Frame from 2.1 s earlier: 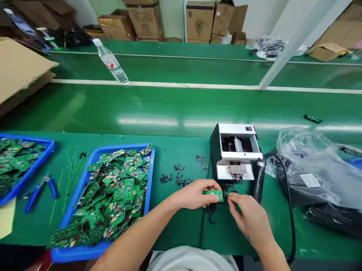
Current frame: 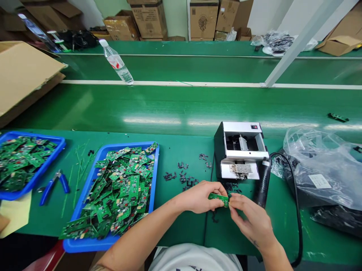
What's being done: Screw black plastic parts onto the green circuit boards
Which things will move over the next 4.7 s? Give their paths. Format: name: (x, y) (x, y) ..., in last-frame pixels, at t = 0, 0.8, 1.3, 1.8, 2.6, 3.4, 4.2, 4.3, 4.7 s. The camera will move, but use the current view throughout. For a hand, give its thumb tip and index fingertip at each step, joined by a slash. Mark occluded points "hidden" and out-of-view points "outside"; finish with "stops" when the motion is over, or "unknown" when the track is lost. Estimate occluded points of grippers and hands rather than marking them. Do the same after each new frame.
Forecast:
green circuit board: (219, 199) (216, 187) (218, 173) (218, 174) (215, 173) stops
black electric screwdriver: (263, 184) (263, 187) (290, 187) (353, 200) (319, 182) (296, 161) (314, 182) (314, 179) (312, 179)
small black plastic part: (227, 203) (223, 191) hidden hidden hidden hidden hidden hidden hidden
left hand: (224, 204)/(227, 201) (220, 190)/(220, 188) (223, 175)/(218, 171) stops
right hand: (234, 207)/(229, 207) (261, 192)/(261, 186) (278, 183)/(271, 174) outside/(312, 165) outside/(278, 162) outside/(254, 149) outside/(279, 164) outside/(277, 164) outside/(270, 165)

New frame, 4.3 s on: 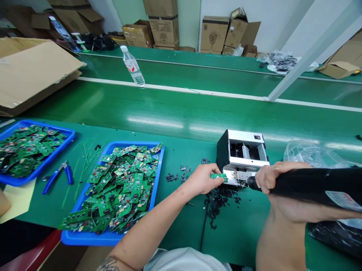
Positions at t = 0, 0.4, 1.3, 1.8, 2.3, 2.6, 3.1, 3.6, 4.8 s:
green circuit board: (219, 177) (219, 178) (218, 177) (218, 178) (192, 135) (193, 125) stops
green circuit board: (157, 148) (157, 148) (157, 148) (157, 148) (157, 148) (157, 148) (157, 149) (161, 146) (202, 186)
black electric screwdriver: (313, 187) (311, 186) (298, 187) (301, 194) (281, 195) (275, 195) (268, 195) stops
small black plastic part: hidden hidden hidden hidden hidden hidden hidden (212, 194) (208, 187)
left hand: (224, 180)/(219, 178) (224, 180)/(220, 178) (224, 180)/(220, 178) (224, 181)/(221, 179) (198, 143)/(196, 133) (180, 141)/(179, 129) (155, 153)/(155, 147) (162, 149)/(165, 145) (203, 184)/(202, 186)
right hand: outside/(279, 172) outside/(273, 173) (351, 219)/(264, 171) (340, 217)/(263, 173) (282, 185)/(275, 184) unknown

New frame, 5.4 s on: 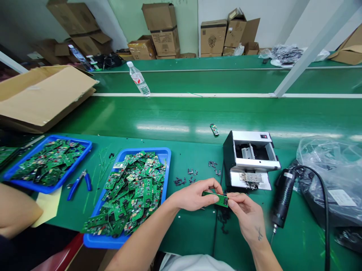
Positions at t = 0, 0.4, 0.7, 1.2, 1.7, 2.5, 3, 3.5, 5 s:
green circuit board: (217, 199) (219, 199) (220, 199) (222, 200) (223, 201) (222, 187) (228, 183) stops
black electric screwdriver: (283, 199) (283, 199) (283, 199) (283, 199) (283, 199) (283, 195) (328, 206) (349, 196) (312, 177)
small black plastic part: (226, 200) (228, 201) (229, 202) (231, 201) (231, 203) (229, 187) (234, 183) stops
left hand: (220, 199)/(221, 196) (222, 200)/(223, 197) (222, 200)/(225, 198) (223, 198)/(226, 196) (224, 200)/(228, 198) (225, 185)/(224, 187) (231, 181)/(226, 182) (231, 180)/(228, 181) (232, 181)/(230, 182)
right hand: (229, 202)/(229, 203) (231, 203)/(231, 204) (233, 205)/(235, 204) (234, 201)/(235, 202) (234, 206)/(235, 206) (282, 187)/(292, 185) (311, 198)/(307, 189) outside/(323, 178) outside/(293, 160)

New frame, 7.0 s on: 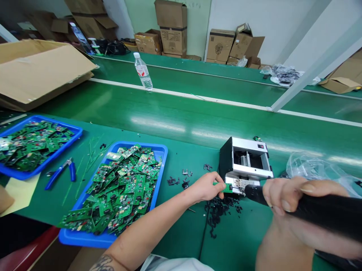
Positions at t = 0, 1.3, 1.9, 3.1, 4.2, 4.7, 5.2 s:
green circuit board: (225, 187) (225, 188) (225, 188) (226, 188) (220, 186) (214, 183) (210, 191)
black electric screwdriver: hidden (324, 210) (320, 209) (315, 211) (325, 212) (274, 194) (276, 201)
small black plastic part: (230, 187) (231, 188) (231, 188) (232, 188) (227, 186) (220, 191) hidden
left hand: (226, 186)/(223, 187) (226, 186)/(223, 187) (227, 186)/(223, 188) (226, 186)/(223, 188) (222, 186)/(218, 186) (218, 180)/(214, 178) (219, 190)/(216, 192)

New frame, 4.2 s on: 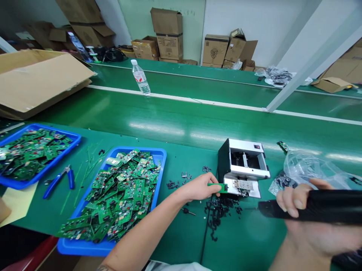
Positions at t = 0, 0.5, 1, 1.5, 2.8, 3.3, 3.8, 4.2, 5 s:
green circuit board: (219, 187) (213, 185) (209, 193) (216, 200) (221, 206) (211, 181) (215, 182) (217, 182) (221, 185)
black electric screwdriver: (320, 209) (273, 194) (275, 201) (275, 201) (275, 201) (270, 201) (318, 222) outside (318, 204)
small black plastic part: (226, 187) (220, 193) hidden hidden hidden hidden hidden hidden hidden
small black plastic part: hidden hidden (239, 209) (239, 205) (230, 208) hidden hidden hidden hidden
left hand: (221, 188)/(218, 188) (217, 182)/(213, 180) (218, 192)/(215, 194) (217, 203)/(216, 202) (226, 208)/(230, 208) (221, 184)/(217, 182) unknown
right hand: outside/(302, 179) (268, 189)/(271, 193) (246, 216)/(240, 210) (242, 208)/(237, 210) (233, 211)/(228, 211) (269, 194)/(276, 192) (329, 215)/(303, 198) outside/(338, 194) outside/(279, 177)

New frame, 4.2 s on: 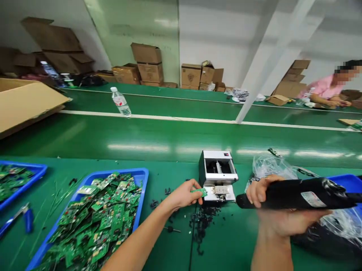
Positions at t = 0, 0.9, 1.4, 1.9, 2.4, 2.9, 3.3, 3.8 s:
black electric screwdriver: (294, 195) (256, 191) (241, 180) (233, 177) (232, 175) (248, 182) (255, 186) (256, 189)
right hand: (337, 210)/(273, 182) (288, 203)/(239, 177) (284, 191)/(227, 168) (271, 185)/(221, 174) (263, 181)/(217, 170) (289, 197)/(230, 173) (290, 202)/(237, 180) (300, 203)/(236, 177)

